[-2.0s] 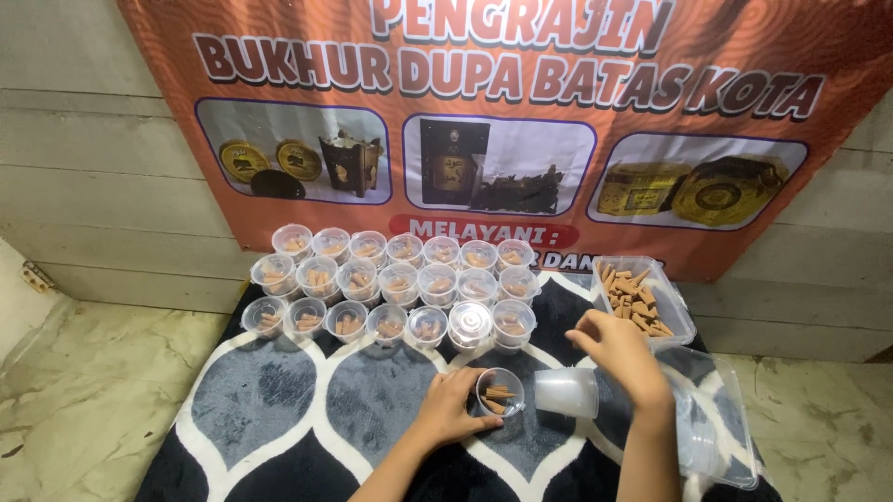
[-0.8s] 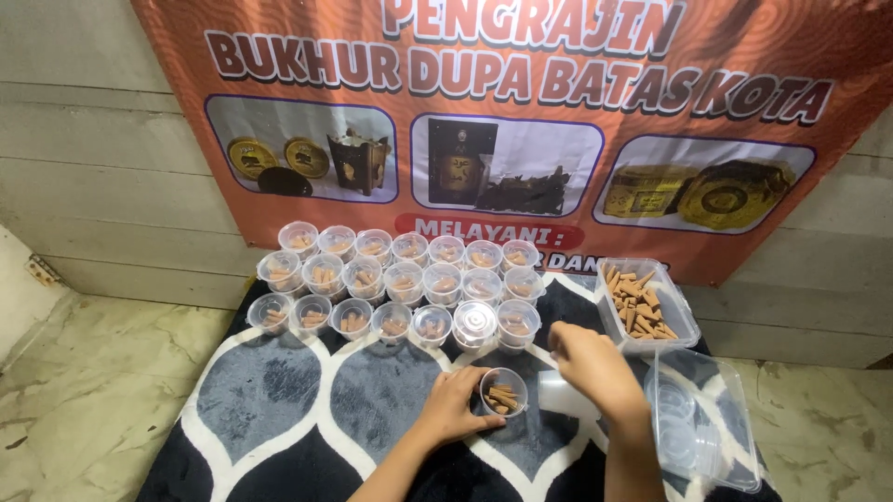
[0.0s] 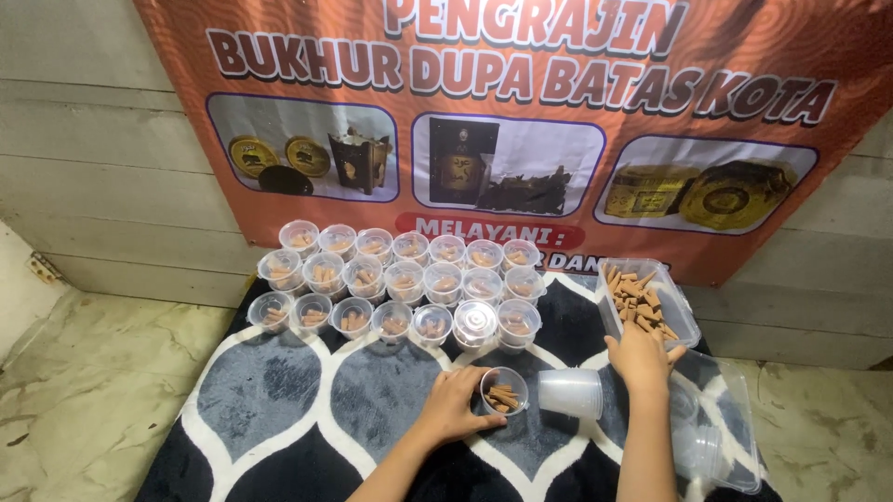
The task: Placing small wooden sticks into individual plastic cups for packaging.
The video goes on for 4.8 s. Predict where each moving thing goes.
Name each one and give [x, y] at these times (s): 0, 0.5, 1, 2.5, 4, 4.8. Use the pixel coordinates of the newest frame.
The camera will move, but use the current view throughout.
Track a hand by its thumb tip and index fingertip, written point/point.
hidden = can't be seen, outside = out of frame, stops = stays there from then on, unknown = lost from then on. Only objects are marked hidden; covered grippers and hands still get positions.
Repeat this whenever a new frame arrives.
clear rectangular tub of lids: [706, 420] [706, 420] [706, 420] [706, 420] [677, 418] [687, 424]
right hand: [608, 338]/[622, 330] [611, 331]/[619, 329] [609, 327]/[613, 328] [595, 361]/[573, 344] [678, 429]/[640, 411] [537, 377]/[530, 367]

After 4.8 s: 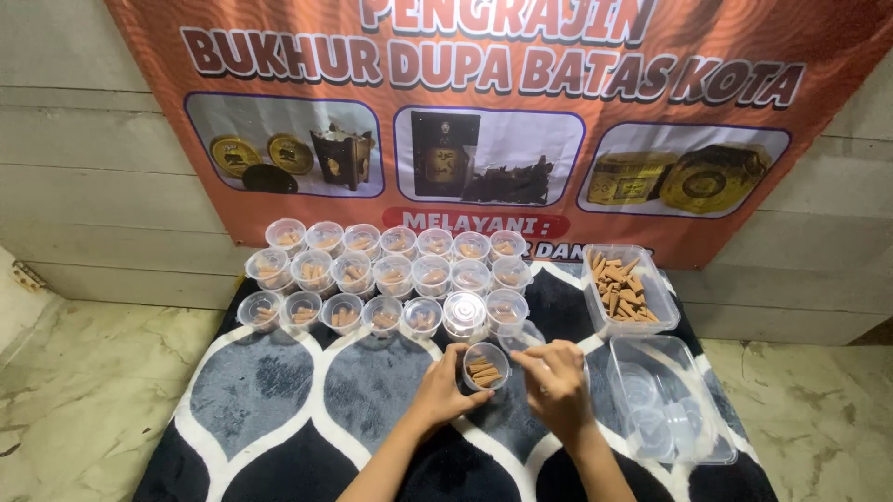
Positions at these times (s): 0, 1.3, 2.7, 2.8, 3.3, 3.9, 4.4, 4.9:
round clear plastic lid: [520, 343] [488, 371] [481, 376] [483, 376] [487, 378] [485, 374] [494, 357] [484, 382]
left hand: [493, 396]/[471, 353] [477, 390]/[477, 341] [483, 368]/[486, 353] [484, 370]/[487, 352] [486, 371]/[491, 351] [495, 380]/[476, 343] [470, 364]/[480, 360] [472, 364]/[482, 363]
right hand: [523, 362]/[516, 353] [494, 362]/[490, 349] [491, 361]/[480, 353] [491, 361]/[481, 353] [486, 363]/[485, 353] [505, 359]/[490, 352] [504, 359]/[508, 349] [483, 368]/[477, 355]

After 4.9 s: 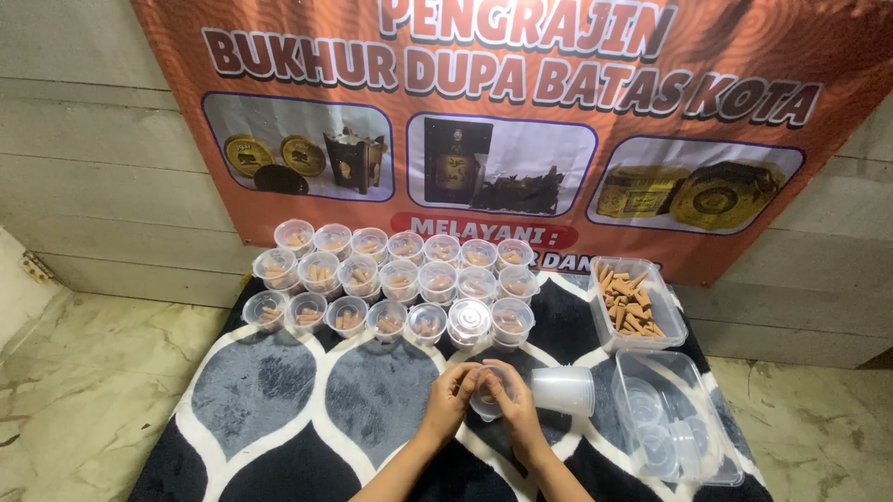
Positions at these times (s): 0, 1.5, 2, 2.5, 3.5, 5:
clear plastic cup with brown sticks: [487, 395] [474, 385] [481, 390] [477, 371] [499, 371] [478, 382]
round clear plastic lid: [488, 390] [474, 379] [481, 383] [478, 366] [500, 367] [478, 377]
left hand: [477, 372]/[487, 372] [475, 369]/[473, 358] [488, 372]/[485, 365] [469, 367]/[471, 355] [495, 386]/[488, 375] [479, 370]/[473, 358]
right hand: [488, 377]/[482, 364] [487, 381]/[491, 374] [490, 376]/[485, 365] [497, 364]/[490, 347] [524, 366]/[517, 344] [495, 366]/[501, 370]

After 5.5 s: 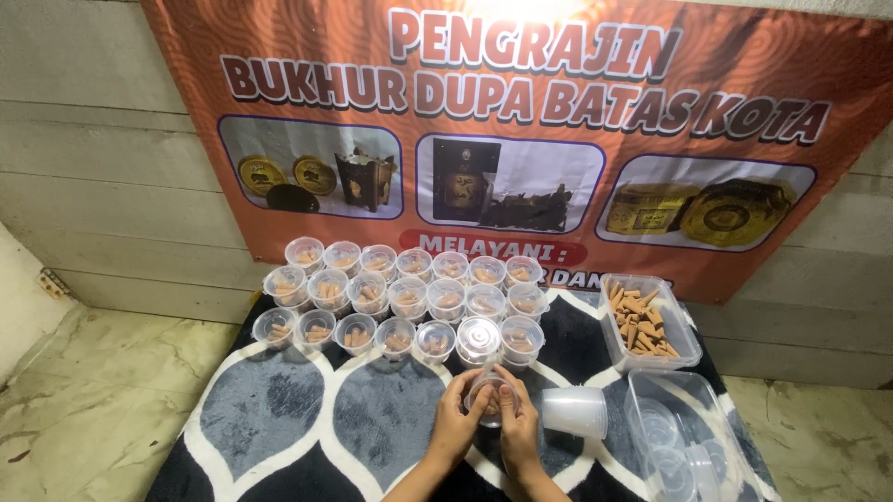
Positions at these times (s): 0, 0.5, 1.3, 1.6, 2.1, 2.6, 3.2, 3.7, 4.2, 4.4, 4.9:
right hand: [502, 386]/[494, 368] [487, 394]/[496, 384] [514, 388]/[514, 366] [491, 392]/[501, 389] [491, 391]/[488, 373] [513, 390]/[516, 375] [490, 391]/[494, 373] [503, 390]/[504, 384] [500, 392]/[498, 375] [516, 390]/[517, 371] [489, 394]/[484, 375]

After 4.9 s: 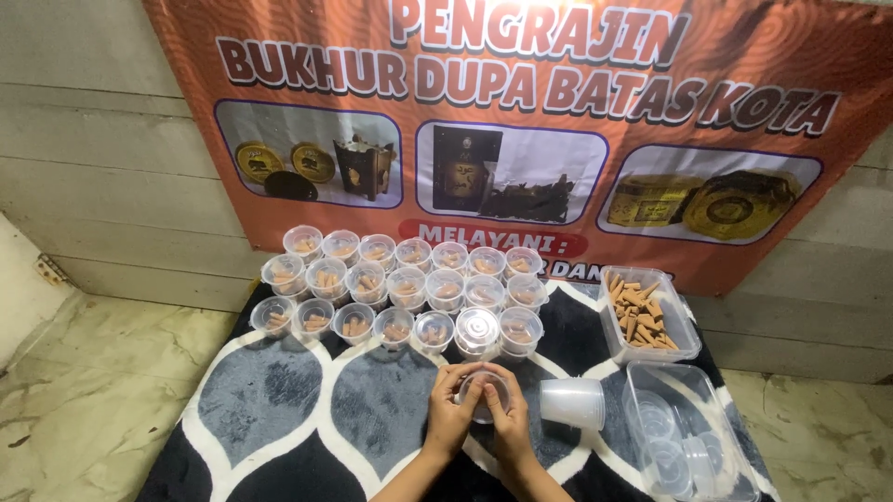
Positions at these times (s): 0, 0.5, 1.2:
clear plastic cup with brown sticks: [483, 397] [503, 389] [485, 393]
round clear plastic lid: [483, 392] [503, 385] [485, 387]
right hand: [487, 385]/[483, 367] [510, 382]/[514, 362] [497, 381]/[488, 360]

